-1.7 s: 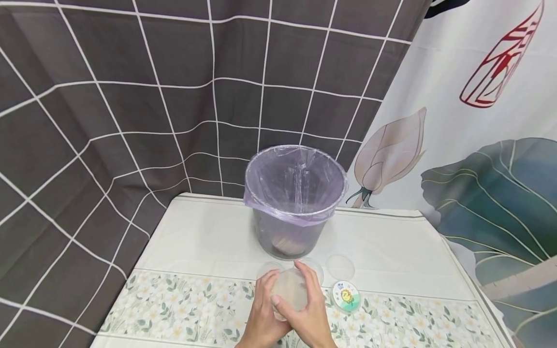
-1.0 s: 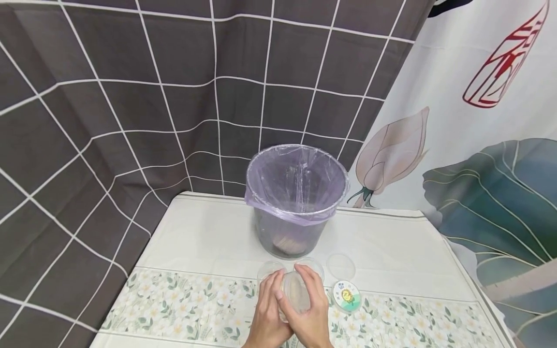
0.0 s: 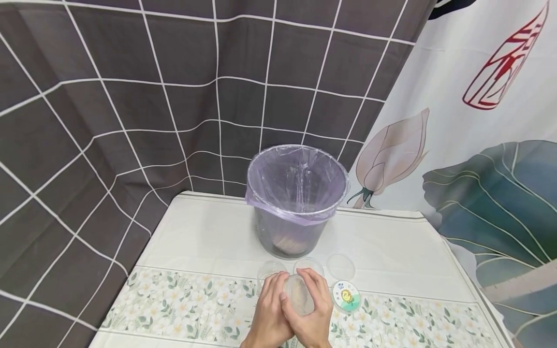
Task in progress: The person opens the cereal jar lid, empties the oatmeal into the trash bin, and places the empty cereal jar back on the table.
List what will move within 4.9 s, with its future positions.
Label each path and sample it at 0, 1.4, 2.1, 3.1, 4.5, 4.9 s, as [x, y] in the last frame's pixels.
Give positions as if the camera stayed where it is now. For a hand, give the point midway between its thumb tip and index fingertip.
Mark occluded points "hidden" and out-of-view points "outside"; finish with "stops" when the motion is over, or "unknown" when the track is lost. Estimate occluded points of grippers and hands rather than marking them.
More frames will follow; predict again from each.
clear plastic oatmeal jar: [292, 301] [284, 309] [282, 312] [281, 307] [288, 301] [286, 302]
translucent round jar lid: [298, 295] [289, 308] [288, 312] [293, 301] [297, 294] [296, 297]
left hand: [298, 294] [297, 310] [294, 315] [296, 309] [301, 302] [302, 304]
right hand: [293, 284] [280, 302] [278, 308] [290, 285] [288, 284] [287, 288]

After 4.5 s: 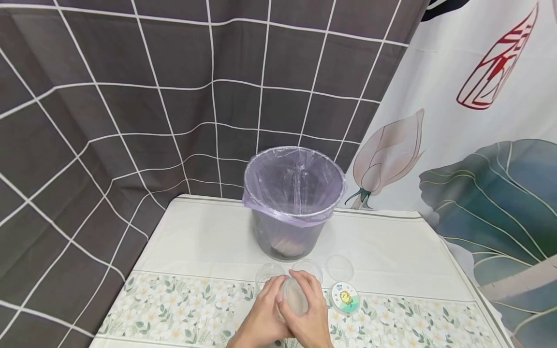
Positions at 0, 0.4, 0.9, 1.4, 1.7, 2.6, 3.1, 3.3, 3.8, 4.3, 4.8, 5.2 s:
clear plastic oatmeal jar: [286, 303] [285, 304] [283, 308] [282, 310] [281, 312] [273, 306] [269, 292] [268, 289] [266, 279] [264, 274] [261, 268] [261, 265]
translucent round jar lid: [295, 296] [294, 298] [291, 305] [291, 307] [291, 309] [308, 299] [326, 297] [330, 296] [340, 294] [345, 296] [352, 297] [357, 294]
left hand: [299, 304] [301, 306] [297, 314] [296, 315] [294, 316] [285, 307] [279, 295] [278, 292] [276, 281] [273, 276] [270, 269] [270, 266]
right hand: [287, 285] [285, 290] [281, 298] [280, 299] [280, 302] [299, 293] [318, 289] [325, 287] [335, 286] [341, 290] [350, 292] [356, 290]

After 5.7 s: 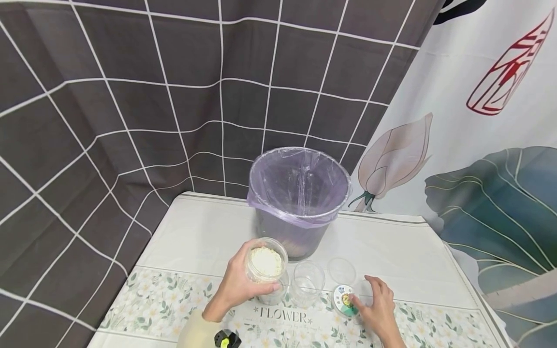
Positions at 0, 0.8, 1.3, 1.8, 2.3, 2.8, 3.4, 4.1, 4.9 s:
clear plastic oatmeal jar: [265, 262] [263, 257] [264, 252] [264, 250] [264, 249] [264, 245] [257, 238] [254, 230] [253, 223]
left hand: [274, 264] [272, 260] [272, 254] [272, 253] [272, 251] [271, 247] [264, 240] [262, 233] [260, 225]
right hand: [362, 289] [367, 282] [370, 280] [367, 279] [367, 279] [367, 278] [368, 269] [369, 257] [367, 247]

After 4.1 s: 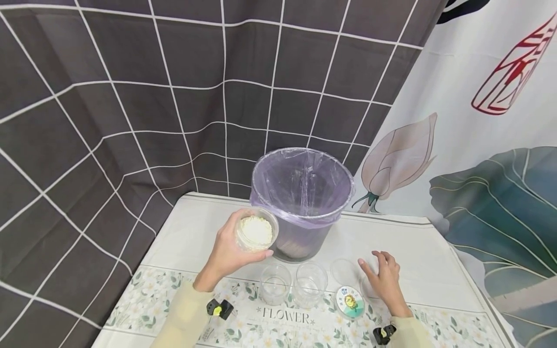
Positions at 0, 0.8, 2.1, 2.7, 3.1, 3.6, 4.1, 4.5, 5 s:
clear plastic oatmeal jar: [256, 230] [255, 223] [255, 210] [258, 205] [258, 201] [262, 196] [263, 192] [262, 188] [265, 184]
left hand: [263, 233] [262, 225] [261, 211] [264, 205] [265, 202] [268, 197] [269, 193] [270, 189] [271, 185]
right hand: [372, 258] [370, 248] [368, 226] [367, 217] [365, 211] [364, 195] [363, 177] [355, 174] [349, 177]

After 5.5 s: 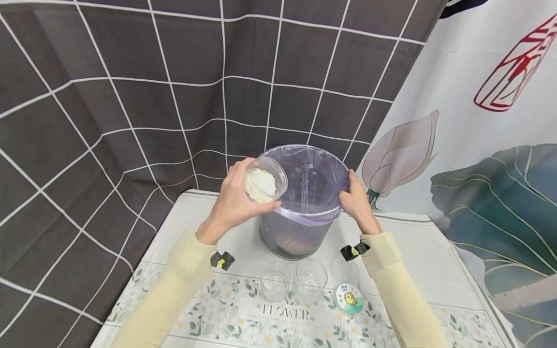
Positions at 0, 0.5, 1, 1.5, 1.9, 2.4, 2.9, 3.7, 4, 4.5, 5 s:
clear plastic oatmeal jar: [264, 182] [267, 180] [270, 177] [272, 177] [272, 177] [272, 175] [273, 176] [276, 176] [277, 176] stops
left hand: [271, 183] [273, 182] [273, 178] [275, 176] [274, 175] [272, 174] [272, 175] [272, 171] [273, 170] stops

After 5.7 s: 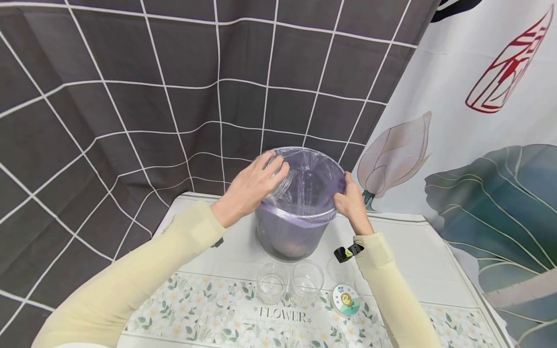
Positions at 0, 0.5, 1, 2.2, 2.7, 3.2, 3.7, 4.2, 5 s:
clear plastic oatmeal jar: [278, 180] [279, 179] [281, 181] [284, 182] [282, 181] [281, 180] [283, 178] [286, 174] [288, 172]
left hand: [275, 173] [279, 172] [282, 176] [299, 181] [299, 181] [283, 184] [284, 181] [288, 179] [289, 178]

